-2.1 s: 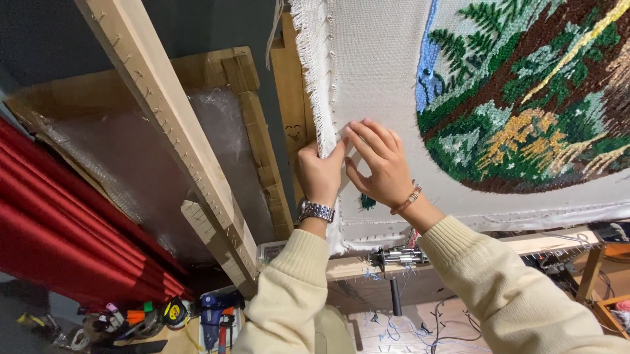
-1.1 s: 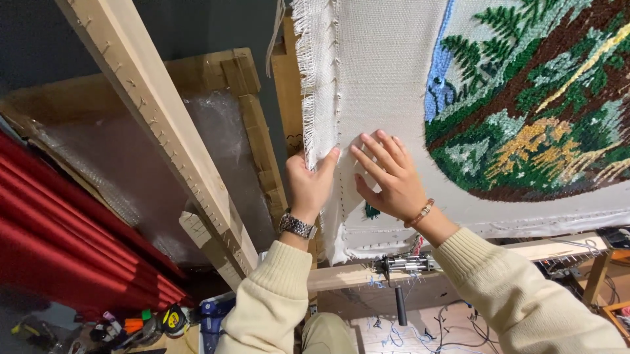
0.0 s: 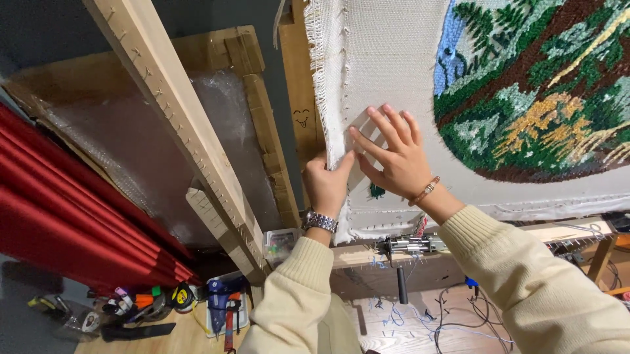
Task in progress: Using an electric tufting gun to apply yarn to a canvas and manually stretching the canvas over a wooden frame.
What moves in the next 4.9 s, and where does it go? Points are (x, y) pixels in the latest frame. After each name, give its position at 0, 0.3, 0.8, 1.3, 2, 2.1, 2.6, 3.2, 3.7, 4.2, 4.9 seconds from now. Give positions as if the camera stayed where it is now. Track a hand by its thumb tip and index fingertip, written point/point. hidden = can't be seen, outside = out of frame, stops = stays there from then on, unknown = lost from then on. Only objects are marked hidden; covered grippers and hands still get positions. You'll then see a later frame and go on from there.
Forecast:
left hand: (356, 153)/(346, 163) (355, 145)/(342, 155) (358, 145)/(346, 154) (349, 147)/(345, 158) (345, 143)/(337, 152) (346, 143)/(339, 150) (345, 154)/(342, 162) (357, 152)/(347, 162) (347, 154)/(341, 166) (345, 156)/(333, 164) (357, 173)/(339, 187)
right hand: (360, 153)/(347, 132) (353, 137)/(349, 132) (348, 131)/(348, 131) (346, 129)/(346, 129) (356, 144)/(353, 141) (355, 143)/(351, 138) (352, 142)/(350, 141) (348, 140)/(348, 140) (350, 141)/(348, 140) (353, 152)/(349, 151) (354, 162)/(352, 159)

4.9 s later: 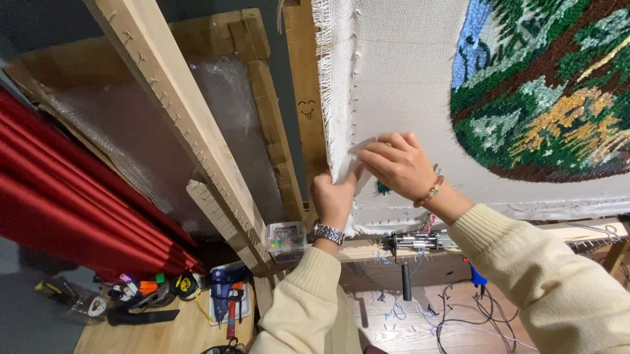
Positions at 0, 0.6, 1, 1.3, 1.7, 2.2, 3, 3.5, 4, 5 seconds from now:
white canvas with tufted forest design: (482, 107) (485, 110) (485, 114) (486, 114) (478, 117) (466, 124) (478, 122) (471, 121) (469, 127) (475, 123)
left hand: (363, 170)/(344, 184) (363, 167)/(349, 170) (354, 170)/(345, 181) (350, 169)/(339, 183) (349, 164)/(334, 183) (355, 172)/(348, 189) (354, 181)/(346, 191) (348, 177)/(335, 191) (354, 185)/(350, 199) (355, 186)/(346, 193)
right hand: (361, 159)/(359, 156) (359, 154)/(356, 155) (358, 155)/(356, 154) (360, 156)/(357, 154) (361, 162)/(360, 161) (358, 161)/(359, 161) (357, 166)/(355, 165) (362, 171)/(359, 167) stops

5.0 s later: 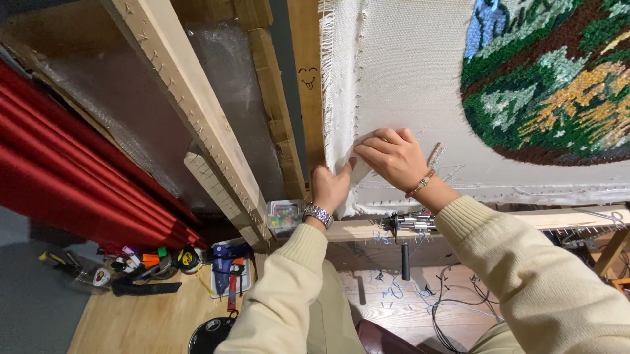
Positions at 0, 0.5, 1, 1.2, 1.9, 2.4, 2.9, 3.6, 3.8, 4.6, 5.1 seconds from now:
left hand: (356, 165)/(347, 172) (354, 166)/(340, 174) (362, 171)/(347, 178) (365, 170)/(347, 179) (355, 169)/(338, 176) (360, 180)/(346, 183) (364, 173)/(346, 179) (355, 179)/(343, 182) (353, 177)/(341, 182) (358, 181)/(351, 188) (366, 180)/(348, 183)
right hand: (360, 151)/(359, 150) (362, 159)/(361, 158) (360, 158)/(360, 157) (361, 158)/(361, 158) (366, 162)/(366, 161) (361, 163)/(360, 163) (360, 163)/(360, 164) (360, 164)/(361, 164) (359, 164)/(362, 165) (360, 170)/(360, 170) (362, 171)/(359, 170)

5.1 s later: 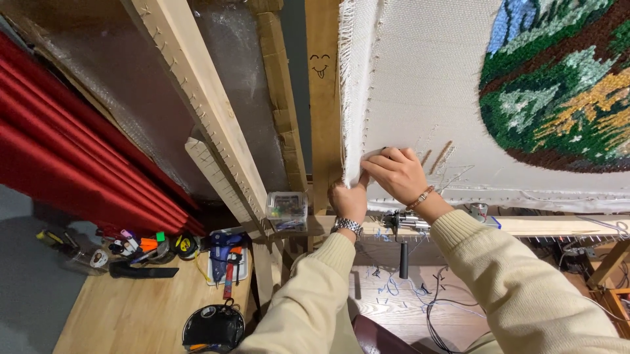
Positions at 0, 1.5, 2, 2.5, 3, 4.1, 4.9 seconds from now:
left hand: (370, 175)/(351, 177) (360, 176)/(339, 180) (362, 175)/(346, 178) (359, 176)/(342, 186) (365, 183)/(353, 184) (365, 181)/(354, 185) (357, 185)/(346, 181)
right hand: (368, 165)/(365, 165) (369, 172)/(367, 170) (369, 174)/(369, 173) (370, 176)/(370, 176) stops

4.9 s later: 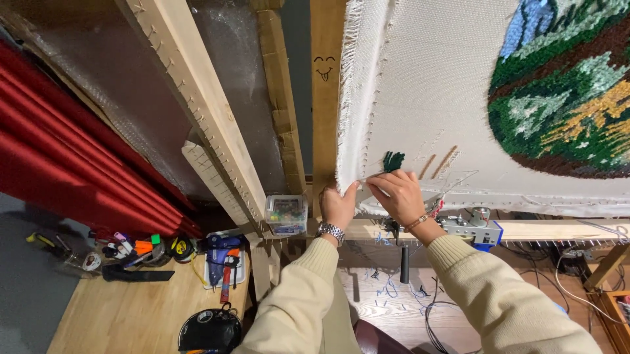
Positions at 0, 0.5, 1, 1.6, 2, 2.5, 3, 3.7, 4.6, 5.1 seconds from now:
left hand: (357, 188)/(346, 185) (359, 186)/(347, 183) (360, 186)/(348, 191) (368, 192)/(351, 199) (364, 190)/(354, 192) (361, 188)/(344, 195) (362, 188)/(344, 197) (368, 197)/(352, 206) (361, 192)/(347, 198) (363, 191)/(345, 197)
right hand: (371, 183)/(368, 182) (369, 178)/(368, 178) (368, 188)/(365, 186) (367, 188)/(363, 184) (368, 187)/(364, 184) (369, 185)/(369, 182) (365, 195)/(363, 192) (368, 195)/(363, 191) (370, 190)/(368, 188) (368, 183)/(367, 184)

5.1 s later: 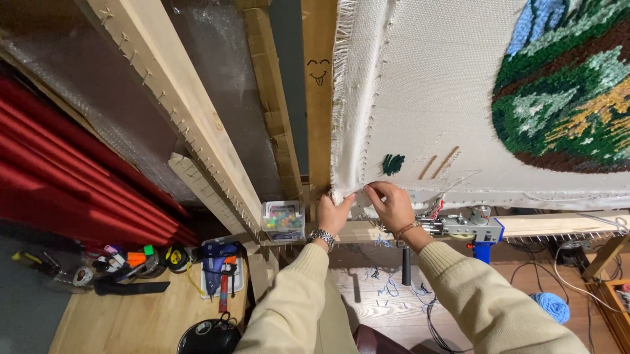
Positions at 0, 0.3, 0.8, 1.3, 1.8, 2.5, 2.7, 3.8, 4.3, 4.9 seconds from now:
white canvas with tufted forest design: (491, 104) (490, 107) (488, 110) (496, 99) (519, 83) outside outside (600, 53) (588, 51) (591, 39)
left hand: (362, 197)/(343, 203) (363, 197)/(343, 203) (361, 204)/(348, 212) (350, 193)/(327, 186) (368, 162)/(338, 150) (387, 49)/(365, 51) (397, 45)/(371, 55) (378, 56)/(353, 97) (379, 59)/(354, 92) (387, 49)/(370, 82)
right hand: (367, 188)/(366, 188) (367, 190)/(366, 191) (364, 203)/(361, 199) (378, 176)/(372, 172) (407, 129)/(422, 99) (423, 50)/(413, 17) (427, 38)/(417, 18) (408, 62)/(409, 30) (401, 65)/(402, 35) (403, 65)/(401, 46)

